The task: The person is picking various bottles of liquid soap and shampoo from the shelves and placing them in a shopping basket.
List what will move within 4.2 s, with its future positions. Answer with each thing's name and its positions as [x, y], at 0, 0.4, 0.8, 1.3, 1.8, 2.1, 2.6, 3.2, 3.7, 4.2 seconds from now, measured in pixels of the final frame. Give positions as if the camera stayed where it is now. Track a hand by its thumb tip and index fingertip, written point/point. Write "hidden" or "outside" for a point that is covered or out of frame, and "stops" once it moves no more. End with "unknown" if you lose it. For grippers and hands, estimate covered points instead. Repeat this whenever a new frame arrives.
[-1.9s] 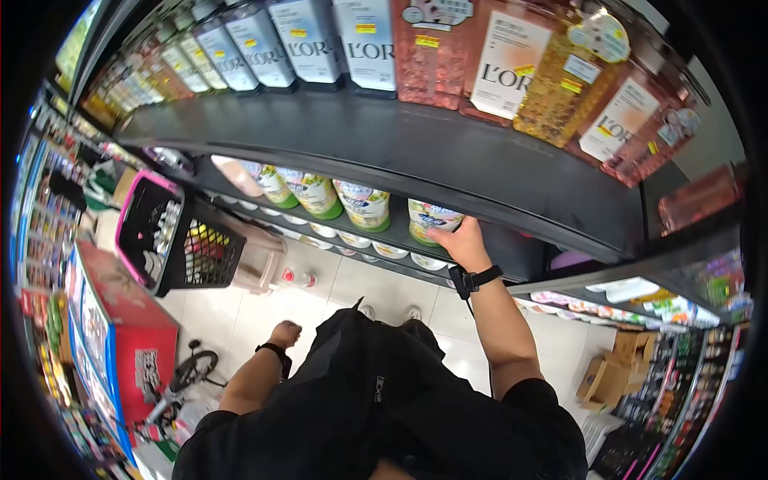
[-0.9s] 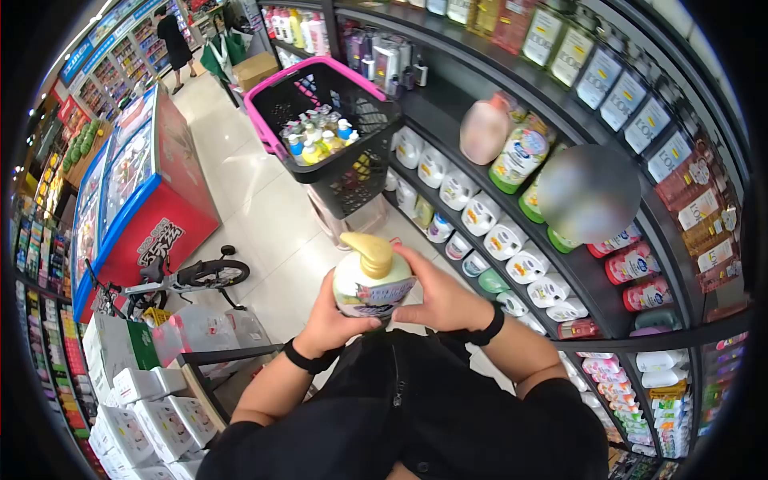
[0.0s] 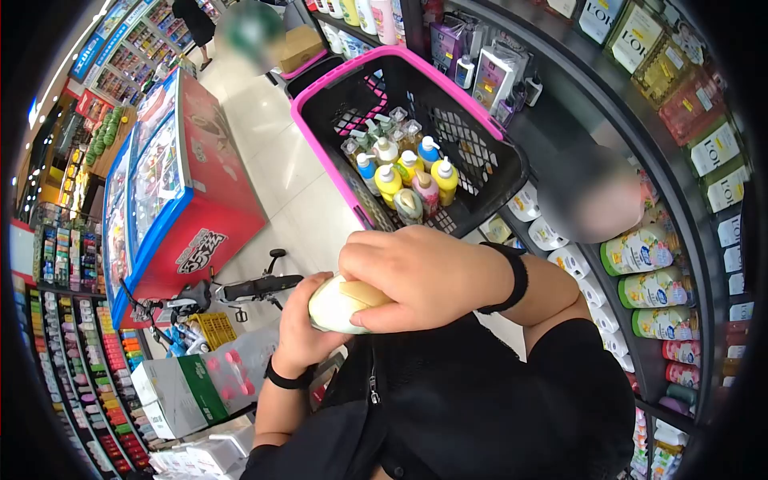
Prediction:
green and white pump bottle with gold top: [342, 305] [376, 168] [421, 149] [452, 186] [450, 190] [450, 193] [448, 198] [450, 198] [450, 199] [459, 204]
left hand: [359, 325]/[328, 281] [378, 211]/[362, 144] [348, 155]/[351, 130] [349, 150]/[350, 138] [353, 158]/[353, 147] [354, 161]/[355, 152] stops
right hand: [365, 324]/[359, 278] [383, 158]/[402, 129] [429, 140]/[450, 135] [459, 174]/[473, 176] [465, 186]/[470, 191] [458, 186]/[466, 190] [442, 168]/[454, 158] [443, 203]/[456, 192] [439, 202]/[451, 195] [134, 343]/[125, 320]

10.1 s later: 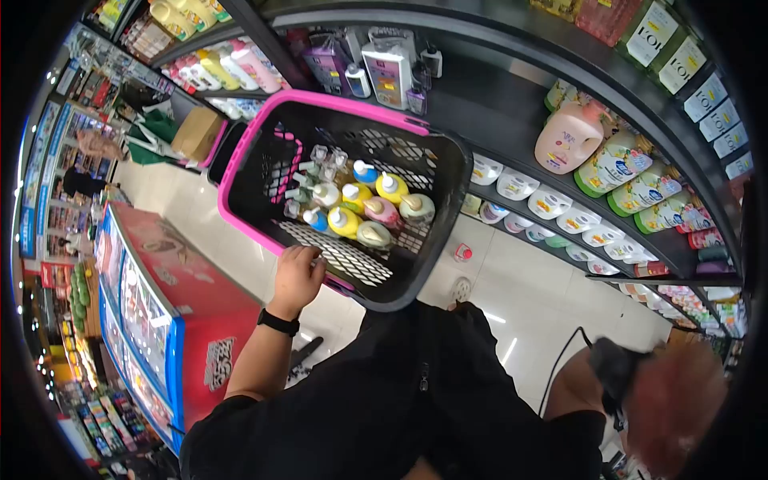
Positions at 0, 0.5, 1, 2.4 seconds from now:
left hand: [323, 260]/[319, 254] [438, 280]/[439, 268] [458, 280]/[459, 255] [459, 281]/[458, 258]
right hand: [669, 452]/[692, 423] [548, 291]/[549, 292] [529, 351]/[528, 358] [672, 219]/[687, 208]

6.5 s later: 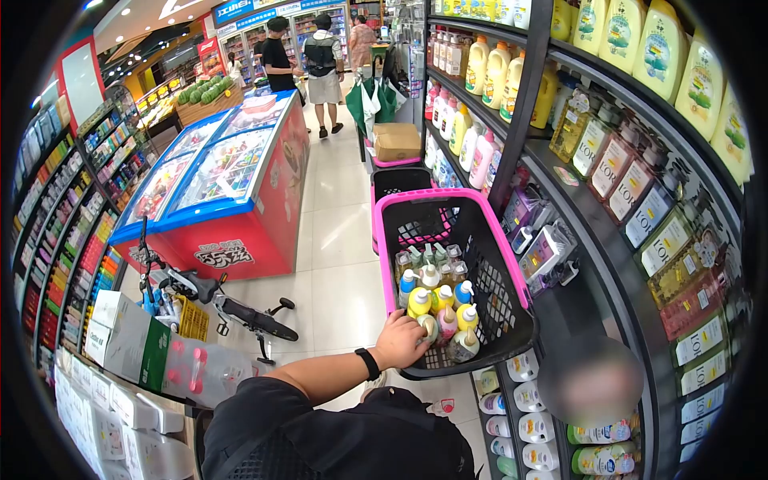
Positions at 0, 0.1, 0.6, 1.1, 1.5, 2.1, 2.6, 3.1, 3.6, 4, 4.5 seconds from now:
green and white pump bottle with gold top: hidden hidden outside outside outside outside [524, 373] [471, 315] [457, 309] [450, 330] hidden
left hand: [427, 344]/[422, 337] [427, 343]/[422, 337] [416, 344]/[419, 334] [425, 339]/[421, 337] [419, 341]/[419, 334] [425, 348]/[422, 342] [464, 354]/[502, 327] [447, 335]/[478, 305] [441, 319]/[464, 296] [370, 312]/[375, 311] [322, 342]/[318, 339]
right hand: outside/[627, 479] outside/[625, 479] outside [625, 476]/[635, 479] outside outside [502, 392]/[559, 375] [460, 330]/[507, 294] [461, 309]/[475, 308] [451, 330]/[461, 326] [437, 343]/[443, 340]

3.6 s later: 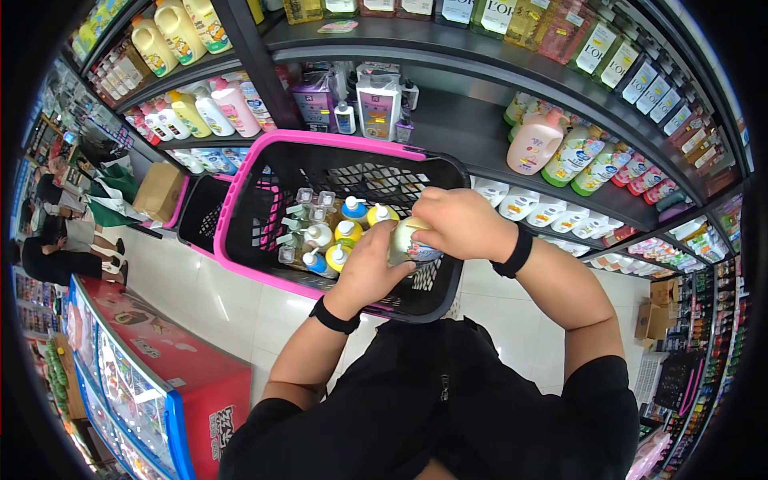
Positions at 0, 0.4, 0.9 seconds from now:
left hand: [408, 263]/[397, 224] [354, 332]/[351, 324] [348, 375]/[342, 377]
right hand: [420, 239]/[426, 222] [406, 249]/[407, 236] [390, 259]/[389, 251]

